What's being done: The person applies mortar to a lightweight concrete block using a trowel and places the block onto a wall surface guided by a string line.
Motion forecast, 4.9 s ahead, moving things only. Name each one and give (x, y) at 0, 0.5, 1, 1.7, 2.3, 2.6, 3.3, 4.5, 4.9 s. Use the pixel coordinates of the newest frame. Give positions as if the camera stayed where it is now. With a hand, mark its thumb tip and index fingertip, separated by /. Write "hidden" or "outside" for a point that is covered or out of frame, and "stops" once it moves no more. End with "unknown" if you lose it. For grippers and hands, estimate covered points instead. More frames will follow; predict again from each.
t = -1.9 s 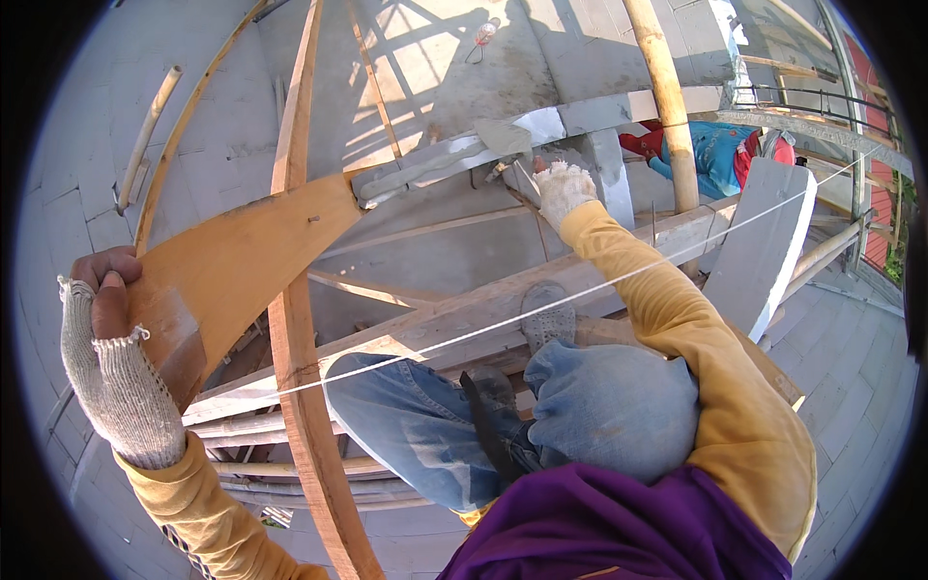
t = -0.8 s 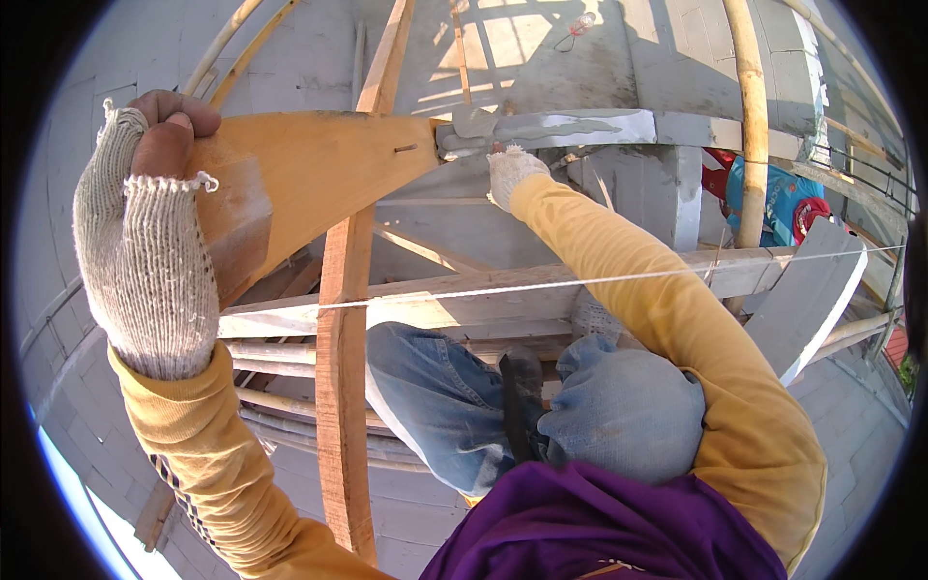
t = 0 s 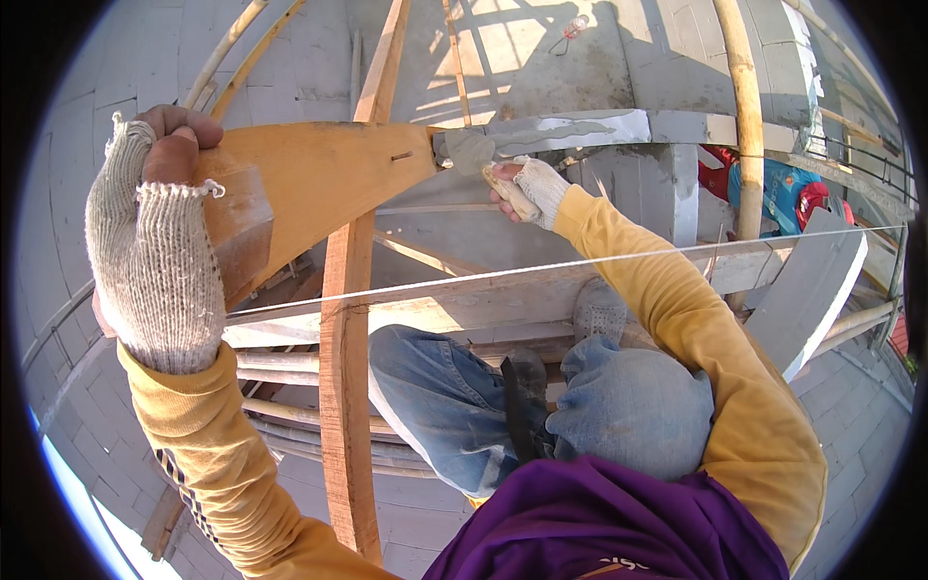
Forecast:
wooden-handled trowel: (481, 162) (531, 130) (537, 90) (661, 115) (819, 362) hidden outside (871, 443) (647, 143)
left hand: (256, 205)/(201, 146) (219, 153)/(192, 140) (192, 142)/(189, 142) (212, 148)/(208, 140) (208, 91)/(224, 77) (212, 68)/(218, 53) (236, 39)/(244, 22) (239, 96)/(233, 92) (220, 121)/(223, 113)
right hand: (491, 165)/(490, 177) (541, 124)/(534, 131) (550, 133)/(546, 119) (651, 148)/(650, 149) (760, 412)/(783, 386) outside outside unknown

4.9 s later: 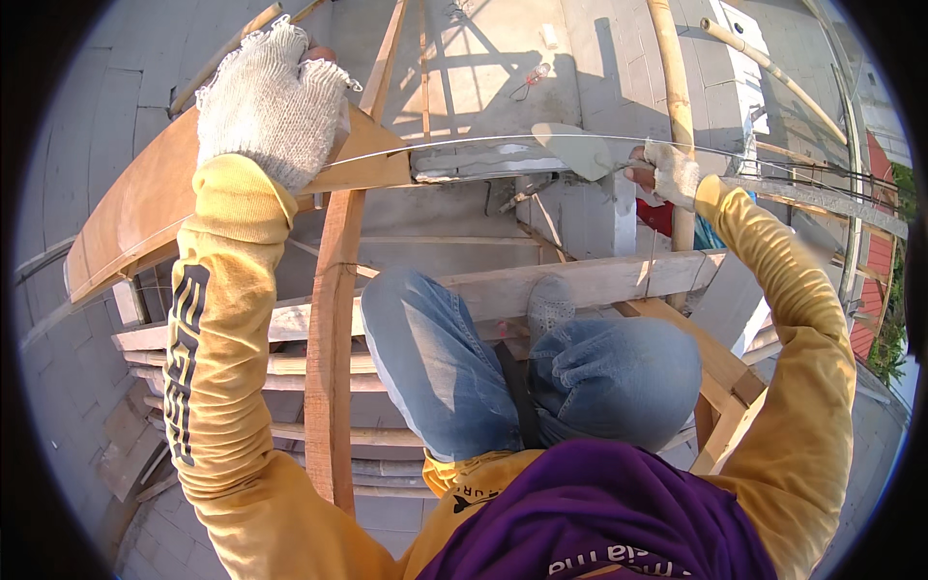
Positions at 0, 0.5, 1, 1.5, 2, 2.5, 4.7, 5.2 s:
wooden-handled trowel: (594, 157) (539, 156) (625, 167) (640, 158) (667, 165) (648, 171) (809, 358) (710, 570)
left hand: (320, 64)/(310, 64) (297, 132)/(294, 58) (291, 83)/(286, 77) (264, 81)/(264, 90) (275, 68)/(272, 88) (275, 66)/(273, 92) (283, 52)/(286, 56) (308, 35)/(314, 30)
right hand: (630, 176)/(637, 175) (585, 179)/(575, 164) (654, 200)/(647, 184) (656, 194)/(657, 186) (664, 186)/(667, 185) (630, 184)/(626, 183) (801, 378)/(790, 350) outside

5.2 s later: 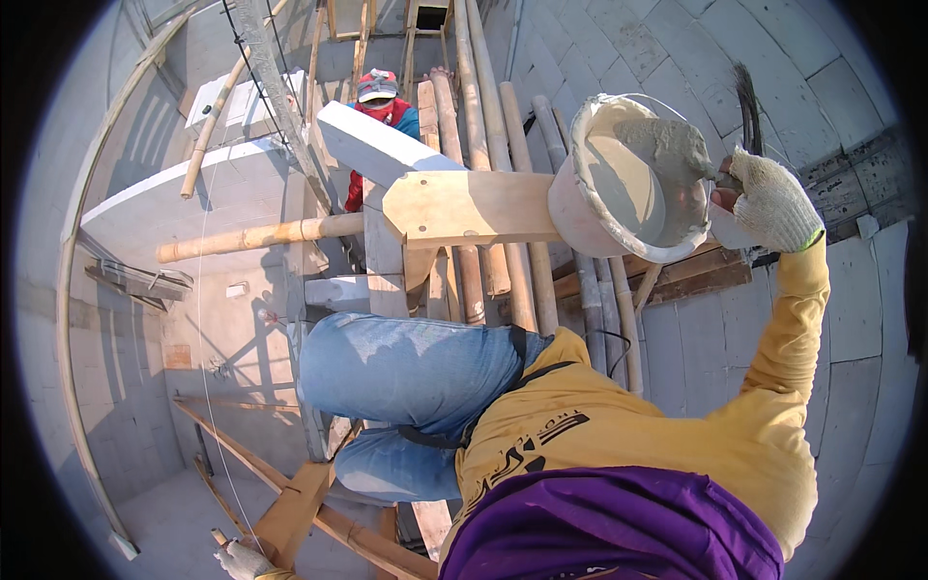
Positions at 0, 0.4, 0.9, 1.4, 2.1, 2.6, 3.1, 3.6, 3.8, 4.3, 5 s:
wooden-handled trowel: (682, 159) (651, 176) (622, 127) (292, 263) (306, 288) (299, 270) (318, 273) (343, 305) (342, 305) (334, 292) (736, 128)
left hand: (227, 549)/(226, 542) (222, 543)/(217, 542) (232, 551)/(232, 551) (238, 552)/(241, 552) (245, 567)/(251, 563) (246, 568)/(253, 566) (249, 565)/(255, 562) (261, 553)/(266, 552) (276, 547)/(271, 550) (268, 548)/(271, 549) (268, 555)/(266, 553)
right hand: (715, 192)/(722, 169) (696, 191)/(698, 201) (672, 144)/(649, 170) (309, 285)/(299, 289) (293, 329)/(293, 324) (309, 313)/(308, 307) (313, 290)/(313, 292) (346, 318)/(351, 324) (347, 323)/(356, 324) (356, 331)/(378, 328) (788, 217)/(788, 199)

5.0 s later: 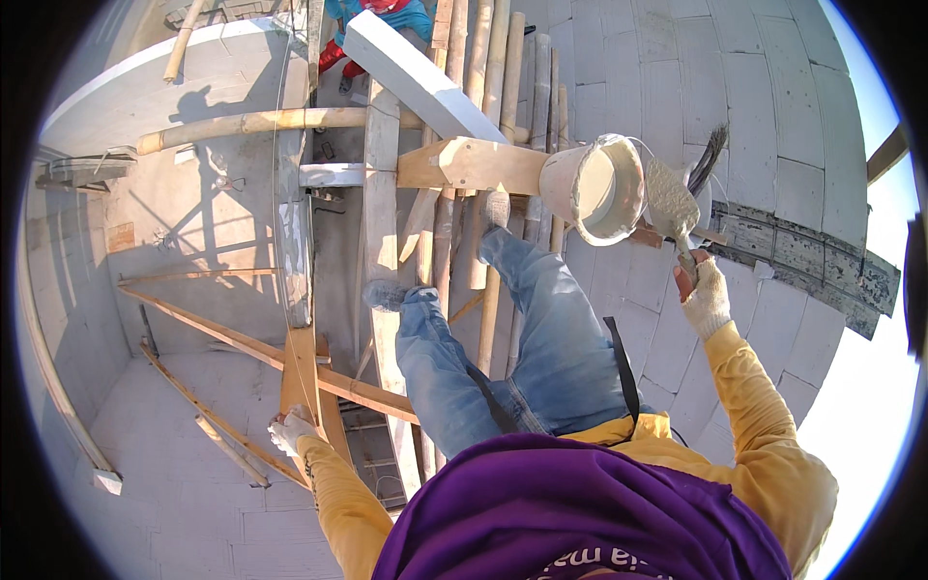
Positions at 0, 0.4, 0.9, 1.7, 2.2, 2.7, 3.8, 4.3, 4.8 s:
wooden-handled trowel: (674, 215) (654, 221) (632, 212) (608, 206) stops
white lightweight concrete block: (420, 80) (420, 80) (420, 80) (420, 80) (420, 80) (423, 93) (444, 56) (452, 207) (346, 131)
left hand: (286, 421)/(280, 419) (275, 409)/(260, 414) (395, 329)/(366, 322) (449, 348)/(422, 342) (457, 344)/(433, 345) (479, 354)/(458, 351) (470, 317)/(448, 323) (212, 374)/(203, 235) outside/(76, 391)
right hand: (676, 267)/(684, 255) (661, 272)/(668, 260) (649, 253)/(651, 240) (640, 242)/(631, 222) (612, 164)/(610, 138) (426, 112)/(447, 75) (545, 60)/(516, 7) (607, 140)/(563, 65) (554, 167)/(523, 96)

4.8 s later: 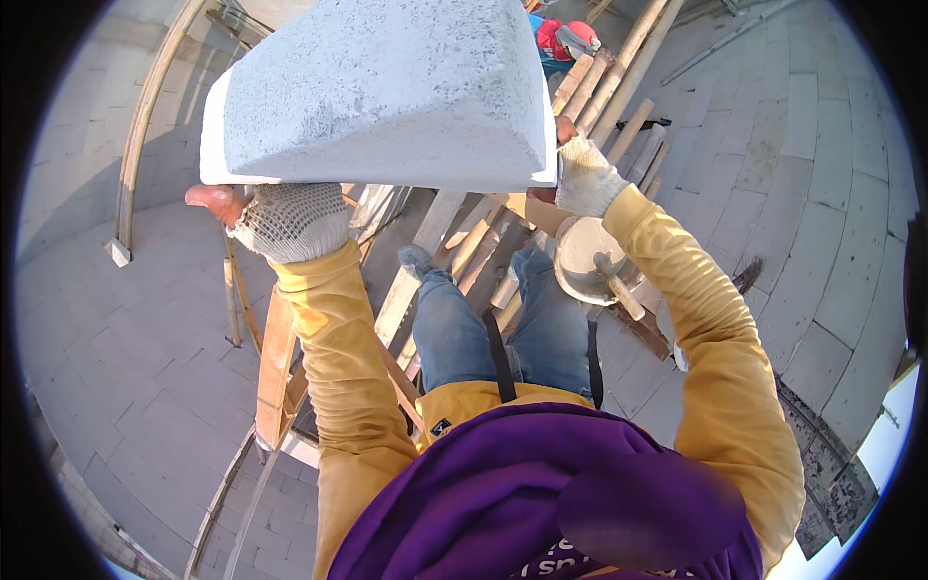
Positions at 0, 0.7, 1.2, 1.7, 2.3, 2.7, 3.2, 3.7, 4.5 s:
wooden-handled trowel: (612, 278) (612, 278) (612, 278) (611, 272) (612, 272) (635, 295) (713, 350) (850, 423) (871, 424)
white lightweight concrete block: (380, 101) (586, 172) (621, 182) (523, 168) (513, 153) (498, 132) (542, 141) (557, 160) (586, 175)
left hand: (195, 202)/(242, 113) (509, 218)/(494, 92) (522, 225)/(508, 103) (354, 180)/(414, 115) (359, 179)/(407, 130) (319, 128)/(384, 105) (413, 126)/(435, 98) (443, 114)/(474, 95) (487, 172)/(494, 85)
right hand: (537, 193)/(536, 135) (572, 205)/(573, 182) (610, 242)/(616, 215) (615, 301)/(623, 291) (612, 302)/(621, 291) (619, 326)/(623, 339) (682, 380)/(667, 389) (761, 371)/(776, 340) (770, 314)/(797, 281)

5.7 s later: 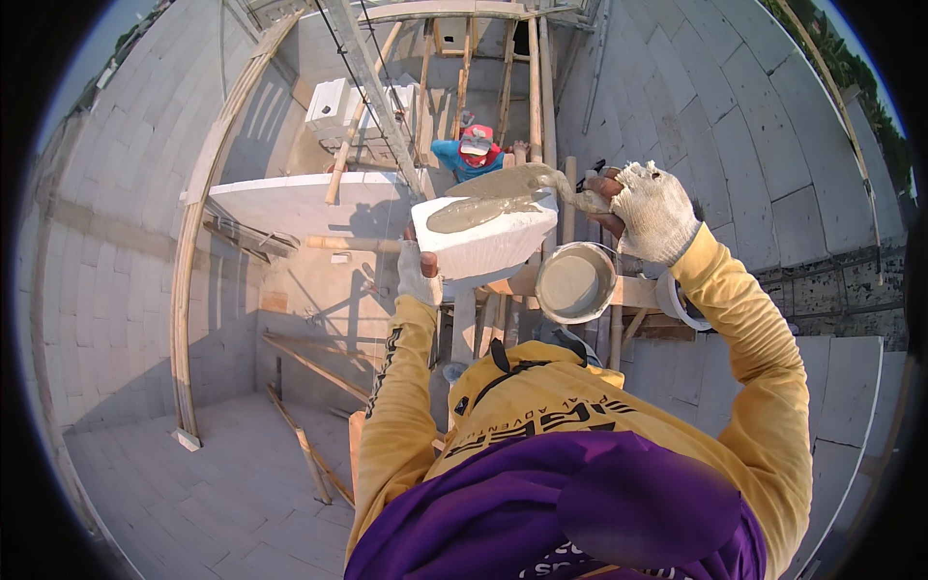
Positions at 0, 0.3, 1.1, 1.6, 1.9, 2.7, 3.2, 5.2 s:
wooden-handled trowel: (529, 181) (539, 184) (540, 184) (595, 286) (581, 300) (576, 309) stops
white lightweight concrete block: (483, 232) (477, 235) (456, 238) (458, 237) (449, 248) (459, 242) (397, 289) (369, 288)
left hand: (424, 253)/(421, 225) (402, 243)/(411, 232) (406, 267)/(394, 263) (385, 279)/(380, 266) (353, 281)/(372, 264) (444, 279)/(417, 239) (380, 321)/(375, 277) (356, 312)/(354, 275)
right hand: (601, 219)/(599, 189) (607, 226)/(605, 196) (602, 232)/(605, 204) (607, 313)/(616, 314) (593, 324)/(599, 322) (540, 271)/(536, 242) (537, 262)/(531, 232) (527, 262)/(505, 233)

